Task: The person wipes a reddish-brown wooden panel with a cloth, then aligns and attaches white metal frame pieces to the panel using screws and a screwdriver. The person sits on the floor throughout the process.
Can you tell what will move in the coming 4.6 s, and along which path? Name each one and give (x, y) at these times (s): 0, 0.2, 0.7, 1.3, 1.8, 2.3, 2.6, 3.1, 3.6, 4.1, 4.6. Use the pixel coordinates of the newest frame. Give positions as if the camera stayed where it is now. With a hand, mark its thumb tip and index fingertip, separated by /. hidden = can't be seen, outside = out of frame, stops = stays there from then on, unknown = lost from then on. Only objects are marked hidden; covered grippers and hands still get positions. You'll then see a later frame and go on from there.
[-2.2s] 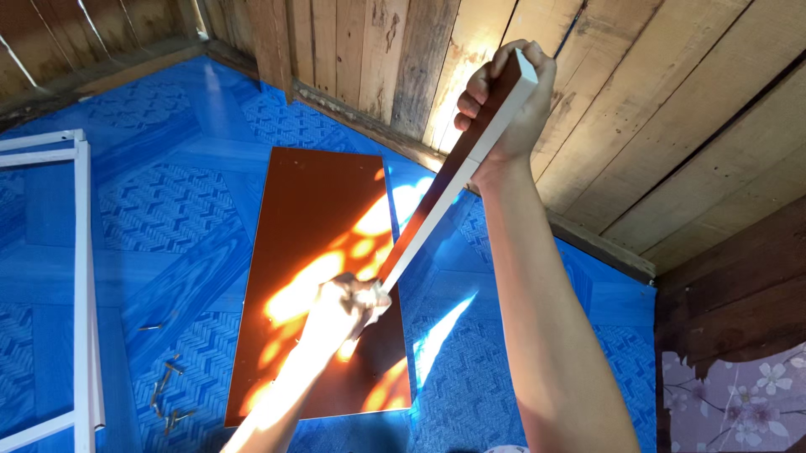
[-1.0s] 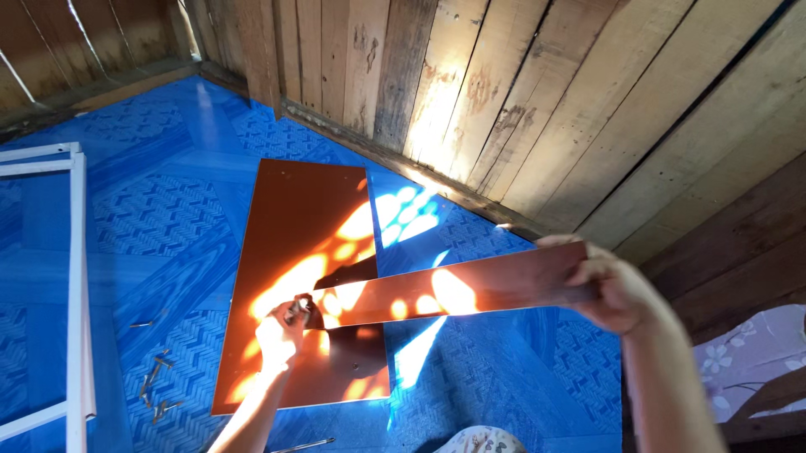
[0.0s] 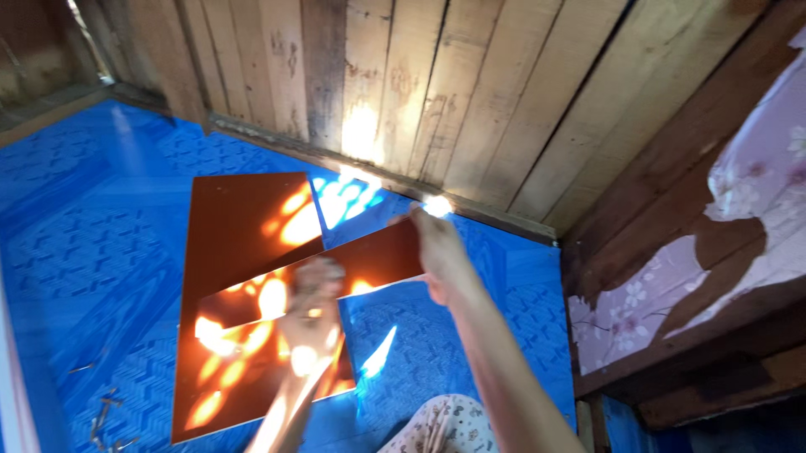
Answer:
narrow reddish-brown wooden board: (330, 271) (314, 276) (298, 302) (295, 323) (290, 324) stops
crumpled white wiping cloth: (320, 274) (264, 282) (341, 292) (272, 316) (354, 316) (334, 326) (276, 320) (378, 316) (367, 322) (414, 323) (412, 328)
left hand: (328, 291)/(337, 276) (278, 285)/(275, 275) (358, 301)/(357, 283) (285, 323)/(284, 321) (370, 326)/(367, 315) (336, 336)/(341, 320) (289, 319)/(288, 311) (383, 315)/(389, 310) (365, 311)/(366, 308) (406, 344)/(418, 320) (416, 345)/(426, 333)
right hand: (415, 206)/(391, 227) (410, 213)/(386, 232) (415, 255)/(399, 266) (413, 295)/(393, 302) (431, 300)/(397, 304) (431, 303)/(396, 310) (429, 304)/(396, 310) (425, 304)/(400, 311) (422, 308)/(397, 311) (441, 307)/(397, 308) (444, 309)/(399, 310)

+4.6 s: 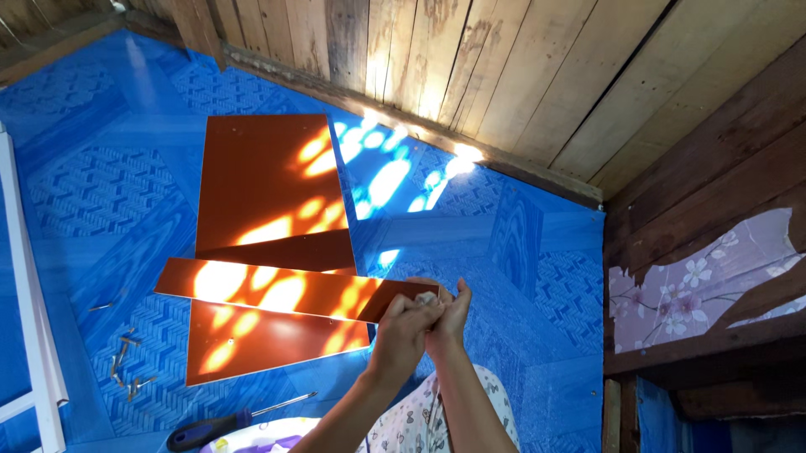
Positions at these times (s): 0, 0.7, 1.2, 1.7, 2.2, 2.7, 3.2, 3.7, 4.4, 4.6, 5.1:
narrow reddish-brown wooden board: (297, 292) (295, 293) (297, 288) (298, 290) (299, 291) (305, 288) (303, 290) (314, 293) (311, 295) (307, 294) (304, 299)
crumpled white wiping cloth: (427, 301) (323, 289) (311, 292) (225, 278) (330, 294) (208, 289) (249, 280) (282, 282) (186, 273) (209, 276) (293, 301)
left hand: (429, 320)/(441, 308) (329, 296)/(334, 291) (313, 294)/(320, 285) (235, 285)/(242, 282) (334, 295)/(342, 290) (216, 289)/(213, 287) (255, 278)/(262, 277) (277, 296)/(289, 278) (188, 288)/(196, 273) (210, 287)/(213, 273) (284, 316)/(296, 297)
right hand: (464, 282)/(414, 279) (432, 281)/(419, 286) (434, 280)/(424, 285) (434, 277)/(422, 287) (444, 272)/(433, 280) (460, 270)/(439, 290) (459, 271)/(440, 290) (452, 277)/(443, 292) (454, 277)/(444, 292) (454, 277)/(443, 289) (451, 282)/(440, 296)

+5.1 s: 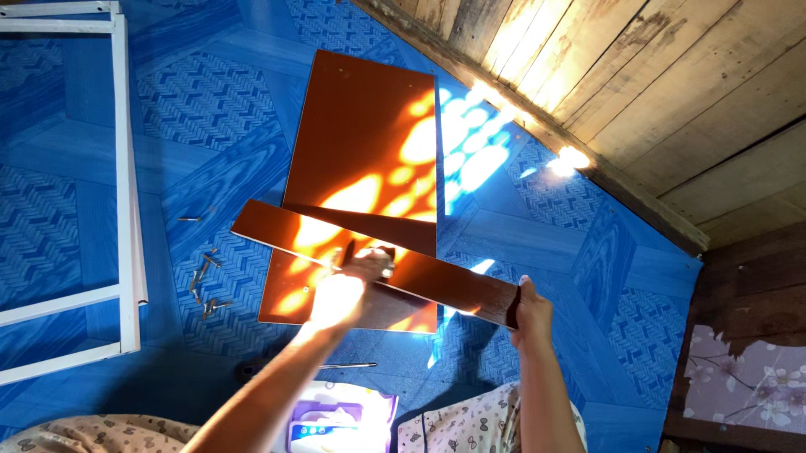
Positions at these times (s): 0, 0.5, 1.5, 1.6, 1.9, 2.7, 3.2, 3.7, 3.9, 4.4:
narrow reddish-brown wooden board: (371, 258) (373, 259) (367, 258) (366, 257) (367, 259) (357, 252) (361, 256) (359, 252) stops
crumpled white wiping cloth: (375, 260) (256, 213) (402, 255) (423, 263) (435, 270) (403, 255) (359, 243) (478, 272) (490, 274) (492, 278)
left hand: (364, 274)/(379, 258) (266, 222)/(267, 211) (418, 277)/(405, 255) (438, 283)/(425, 253) (450, 290)/(439, 258) (400, 272)/(407, 244) (373, 266)/(366, 244) (490, 296)/(486, 264) (499, 305)/(502, 274) (493, 304)/(500, 274)
right hand: (527, 277)/(510, 288) (524, 276)/(507, 289) (520, 276)/(504, 283) (520, 277)/(503, 284) (526, 276)/(505, 277) (509, 271)/(493, 274) stops

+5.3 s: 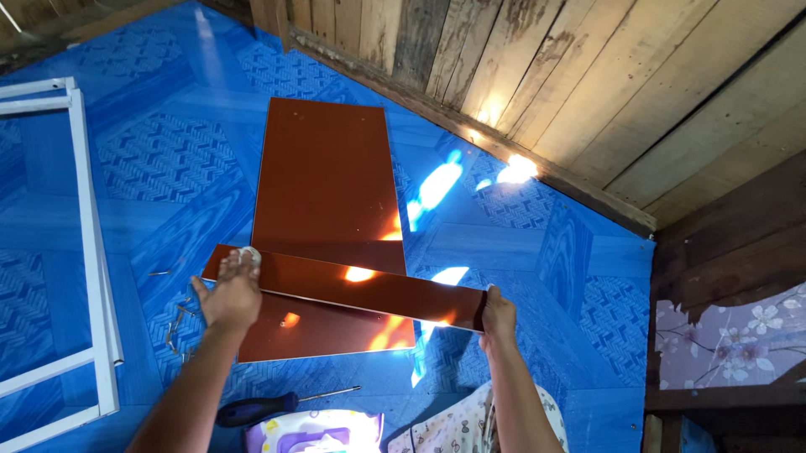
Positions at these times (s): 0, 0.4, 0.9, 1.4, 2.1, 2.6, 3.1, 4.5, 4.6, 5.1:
crumpled white wiping cloth: (246, 259) (230, 247) (268, 259) (427, 286) (365, 301) (247, 278) (228, 260) (375, 275) (387, 278) (456, 290)
left hand: (249, 272)/(245, 251) (245, 259)/(230, 239) (297, 267)/(271, 246) (454, 309)/(440, 285) (365, 322)/(372, 298) (251, 289)/(248, 268) (230, 269)/(228, 260) (398, 286)/(380, 264) (411, 289)/(394, 265) (472, 313)/(466, 283)
right hand: (492, 284)/(480, 300) (494, 284)/(481, 300) (493, 286)/(480, 293) (502, 288)/(473, 292) (492, 288)/(480, 294) (497, 288)/(484, 293) (494, 287)/(482, 296) (499, 282)/(472, 288) (503, 282)/(472, 288) (517, 282)/(467, 290)

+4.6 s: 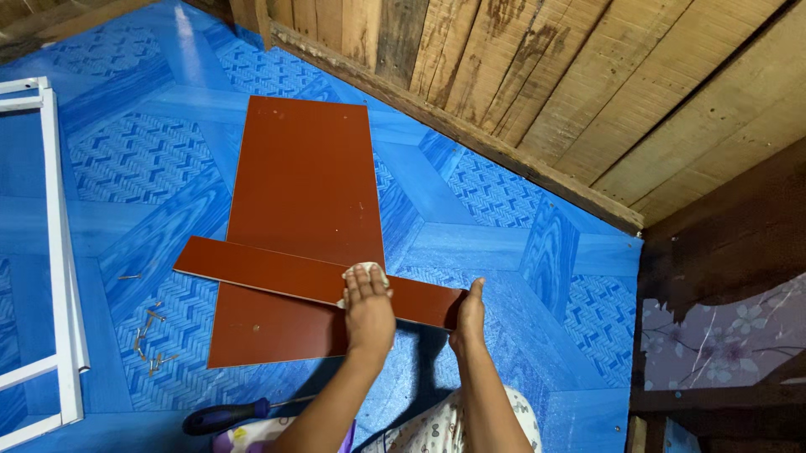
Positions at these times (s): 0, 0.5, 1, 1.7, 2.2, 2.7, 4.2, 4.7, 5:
crumpled white wiping cloth: (364, 278) (433, 290) (451, 296) (358, 310) (247, 266) (203, 244) (419, 311) (434, 311) (434, 309)
left hand: (389, 290)/(371, 265) (448, 313)/(443, 283) (451, 332)/(466, 297) (360, 332)/(377, 309) (251, 280)/(257, 259) (212, 254)/(206, 233) (403, 298)/(401, 286) (442, 333)/(435, 303) (443, 344)/(445, 318)
right hand: (482, 282)/(451, 288) (495, 281)/(446, 290) (496, 281)/(450, 288) (484, 280)/(452, 290) (468, 284)/(452, 294) (466, 285)/(453, 295) (465, 282)/(446, 289) stops

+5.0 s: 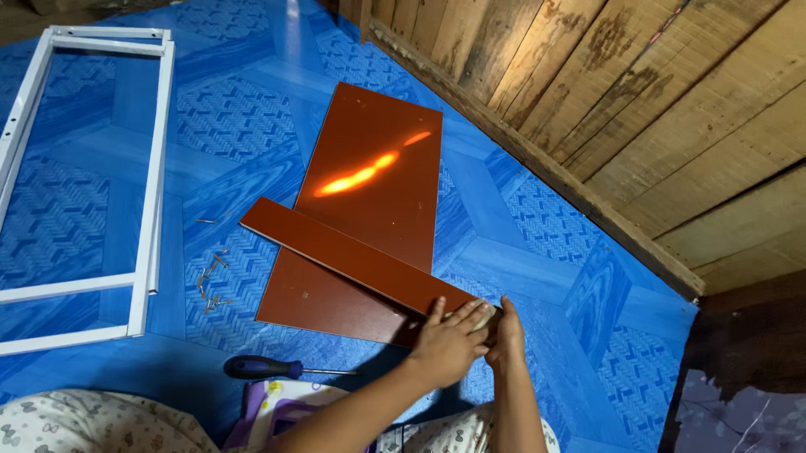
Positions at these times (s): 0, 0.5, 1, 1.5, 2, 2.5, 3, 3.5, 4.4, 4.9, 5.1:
narrow reddish-brown wooden board: (364, 267) (374, 264) (376, 262) (403, 247) (468, 224) (453, 229) (480, 225) (489, 242) (471, 240) stops
crumpled white wiping cloth: (480, 315) (353, 250) (280, 220) (213, 183) (249, 196) (279, 199) (351, 224) (461, 280) (424, 273) (299, 269) (272, 270)
left hand: (483, 349)/(488, 326) (356, 264)/(364, 242) (285, 217)/(287, 225) (215, 187)/(214, 184) (250, 191)/(253, 192) (282, 193)/(283, 193) (354, 217)/(358, 218) (465, 277)/(468, 278) (428, 270)/(432, 271) (300, 263)/(301, 263) (268, 272)/(269, 271)
right hand: (504, 297)/(480, 302) (501, 298)/(492, 314) (504, 301)/(496, 312) (521, 307)/(511, 314) (547, 332)/(538, 324) (539, 331)/(527, 325) (528, 341)/(514, 336) (515, 354)/(500, 349) (448, 282)/(478, 269) (290, 294)/(312, 249) (256, 300)/(276, 252)

